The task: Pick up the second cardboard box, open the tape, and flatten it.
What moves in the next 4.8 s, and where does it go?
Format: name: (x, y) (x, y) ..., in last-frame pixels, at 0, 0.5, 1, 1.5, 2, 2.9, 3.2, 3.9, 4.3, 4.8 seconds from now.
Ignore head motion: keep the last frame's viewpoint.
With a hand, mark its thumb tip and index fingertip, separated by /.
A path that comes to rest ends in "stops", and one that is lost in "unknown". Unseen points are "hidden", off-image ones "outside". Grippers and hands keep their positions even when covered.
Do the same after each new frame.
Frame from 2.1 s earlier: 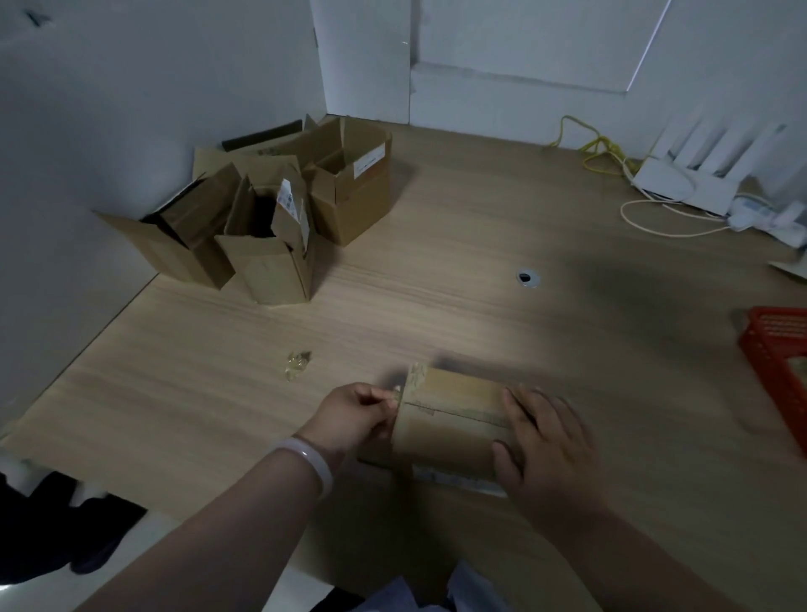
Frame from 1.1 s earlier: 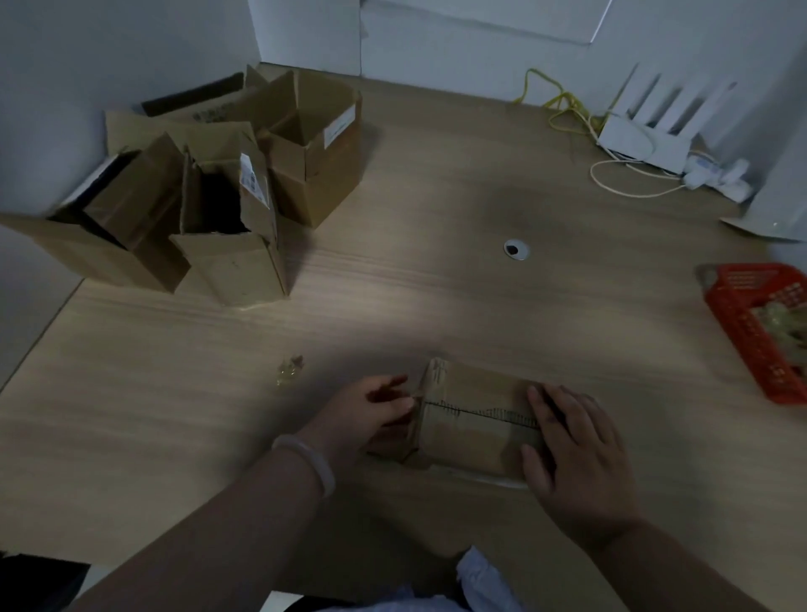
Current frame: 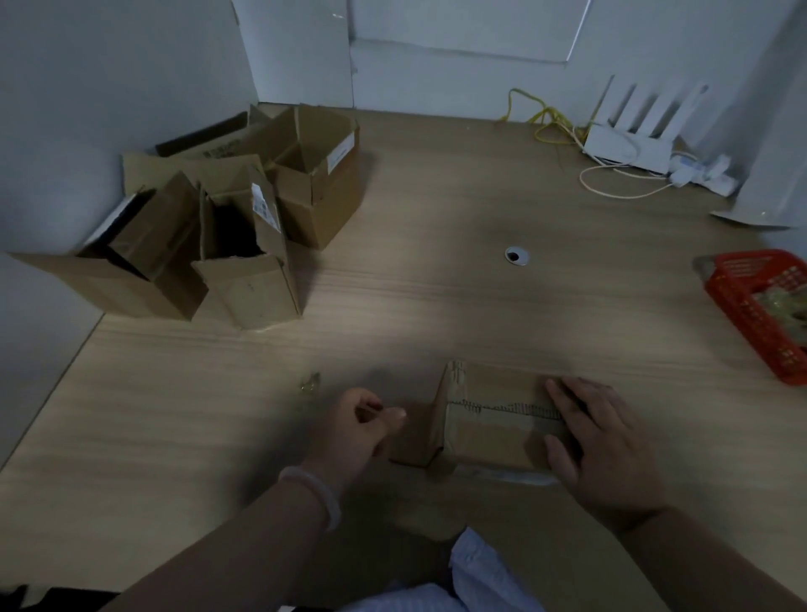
small cardboard box with torn surface: (504, 423) (509, 424) (512, 426) (510, 426) (508, 424) (509, 423) (526, 427) (538, 427) (530, 418) (559, 380)
crumpled strip of clear tape: (401, 415) (310, 398) (303, 390) (302, 391) (304, 397) (298, 378) (315, 422) (323, 439) stops
left hand: (399, 410)/(384, 414) (309, 393)/(306, 401) (293, 391)/(290, 396) (286, 394)/(298, 394) (288, 398)/(289, 404) (287, 395)/(286, 380) (304, 370)/(292, 387) (433, 398)/(456, 415) (500, 443)/(463, 354) (485, 398)/(471, 308)
right hand: (548, 434)/(554, 385) (549, 434)/(553, 388) (568, 438)/(561, 396) (563, 431)/(560, 395) (562, 430)/(558, 393) (573, 430)/(565, 393) (583, 436)/(599, 398) (635, 431)/(613, 436) (564, 441)/(581, 377) (618, 397)/(623, 349)

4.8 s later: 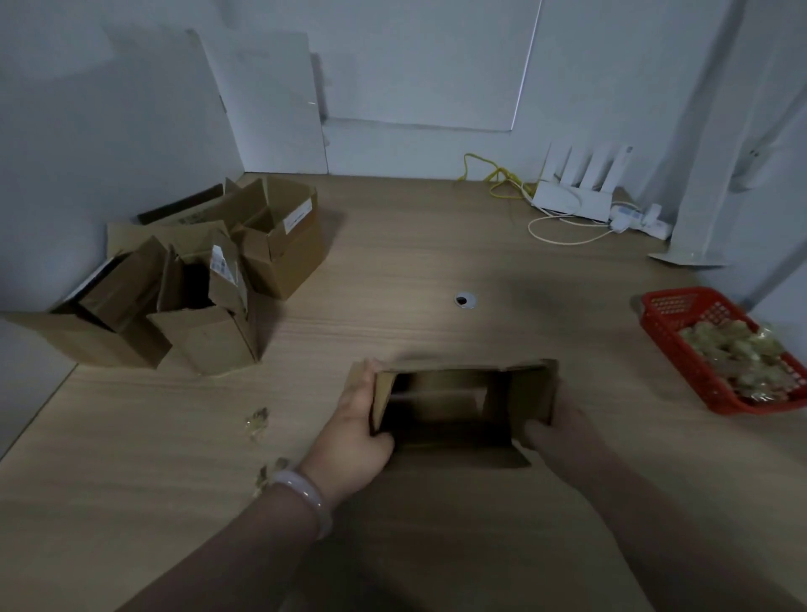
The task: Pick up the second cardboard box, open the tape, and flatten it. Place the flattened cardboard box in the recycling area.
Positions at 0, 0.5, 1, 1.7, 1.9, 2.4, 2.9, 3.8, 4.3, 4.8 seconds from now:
small cardboard box with torn surface: (462, 411) (462, 466) (459, 462) (458, 451) (459, 451) (460, 455) (464, 459) (627, 590) outside hidden
left hand: (391, 429)/(375, 347) (385, 548)/(427, 497) (447, 500)/(429, 447) (444, 480)/(430, 433) (444, 481)/(431, 434) (445, 503)/(426, 448) (428, 494)/(407, 446) (506, 570)/(469, 503) outside unknown
right hand: (520, 426)/(528, 382) (537, 499)/(550, 497) (503, 511)/(494, 438) (494, 483)/(506, 434) (493, 483)/(505, 433) (490, 487)/(508, 441) (512, 487)/(539, 447) outside unknown

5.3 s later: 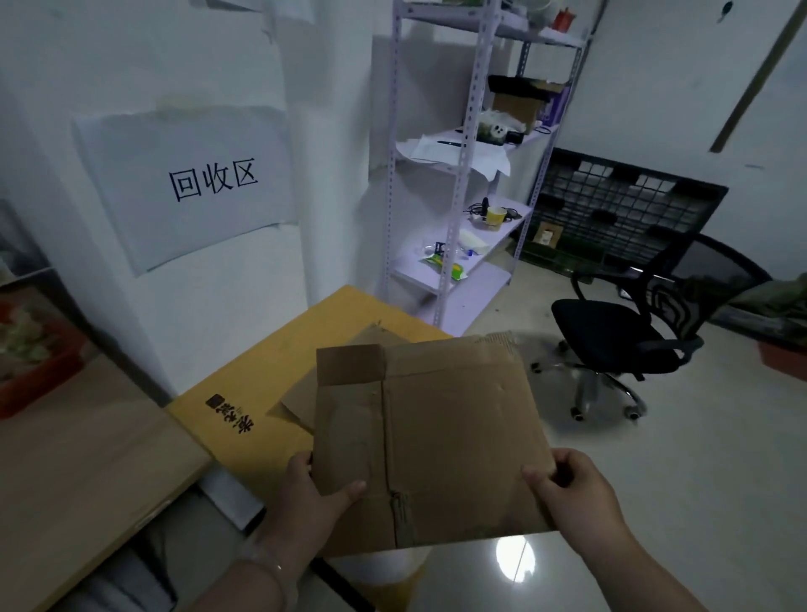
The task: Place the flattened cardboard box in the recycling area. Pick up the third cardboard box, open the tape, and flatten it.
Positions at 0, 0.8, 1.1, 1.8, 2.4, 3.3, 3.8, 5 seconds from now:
small cardboard box with torn surface: (431, 442) (389, 353) (388, 356) (389, 350) hidden hidden hidden hidden
left hand: (364, 472)/(314, 446) (370, 414)/(329, 425) (374, 422)/(326, 430) (223, 532)/(146, 539) unknown
right hand: (524, 465)/(540, 458) (434, 348)/(438, 342) (426, 358)/(418, 344) (269, 473)/(207, 430) unknown

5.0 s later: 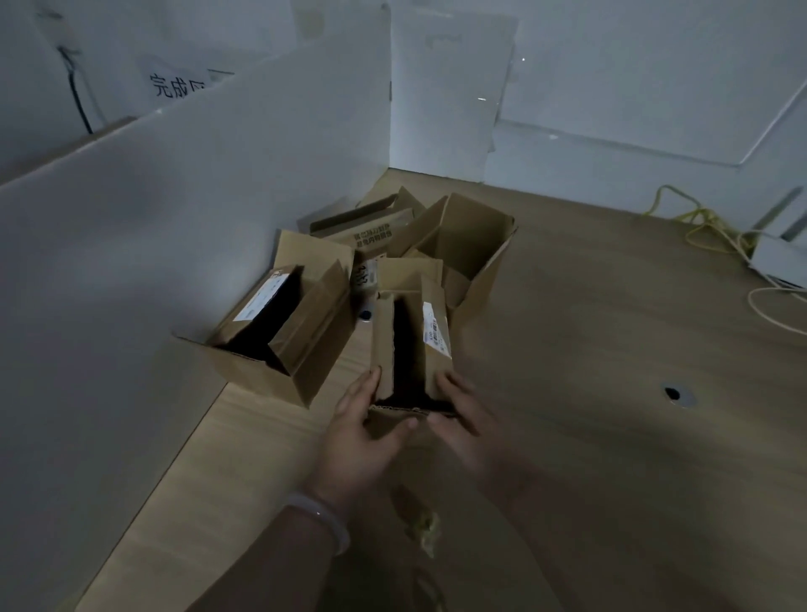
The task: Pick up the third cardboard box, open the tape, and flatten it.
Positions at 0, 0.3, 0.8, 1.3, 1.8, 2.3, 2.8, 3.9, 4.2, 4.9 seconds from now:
narrow cardboard box with white label: (411, 341) (501, 376) (675, 517) (671, 501) (627, 499) (720, 536) outside outside stops
left hand: (414, 420)/(377, 365) (504, 478)/(468, 407) outside/(623, 509) outside/(693, 597) (662, 563)/(618, 554) (707, 588)/(691, 525) outside outside outside outside
right hand: (431, 415)/(436, 369) (551, 492)/(547, 438) outside (782, 487)/(772, 429) outside/(737, 557) outside outside outside outside outside

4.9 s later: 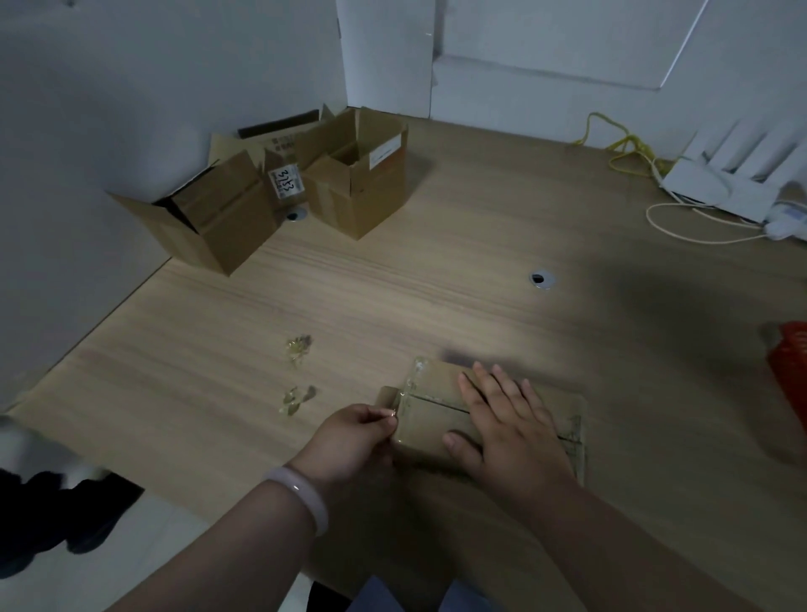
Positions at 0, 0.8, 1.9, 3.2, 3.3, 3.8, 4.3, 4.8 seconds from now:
strip of clear packing tape: (398, 414) (393, 440) (402, 396) (431, 380) (433, 380) (413, 375) (414, 378) (410, 384)
left hand: (394, 420)/(398, 417) (384, 423)/(380, 407) (390, 394)/(391, 385) (420, 374)/(421, 378) (427, 373)/(429, 365) (399, 357)/(406, 364) (400, 373)/(403, 375) (402, 375)/(402, 386)

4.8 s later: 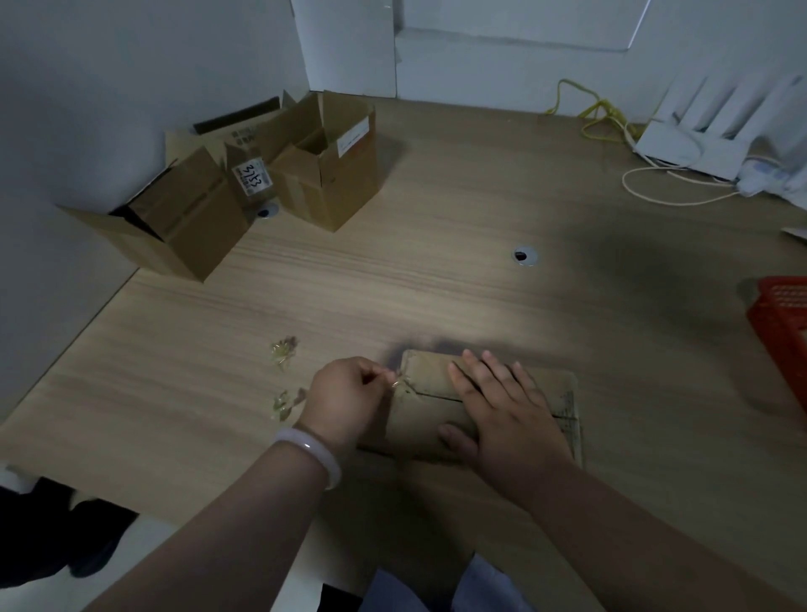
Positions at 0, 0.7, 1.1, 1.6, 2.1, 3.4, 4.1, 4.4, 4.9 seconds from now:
strip of clear packing tape: (401, 382) (436, 387) (438, 391) (481, 380) (472, 385) (474, 402) (504, 406) (515, 409) hidden
left hand: (393, 370)/(393, 382) (424, 383)/(432, 378) (428, 397)/(435, 364) (427, 400)/(444, 368) (440, 407)/(442, 376) (443, 410)/(448, 370) (447, 411)/(466, 361) (468, 404)/(467, 363) (464, 403)/(467, 368)
right hand: (441, 424)/(454, 369) (443, 422)/(450, 364) (442, 393)/(445, 381) (484, 377)/(486, 369) (469, 393)/(472, 374) (473, 397)/(483, 399) (500, 402)/(512, 389) (508, 406)/(517, 410) (521, 433)/(527, 435)

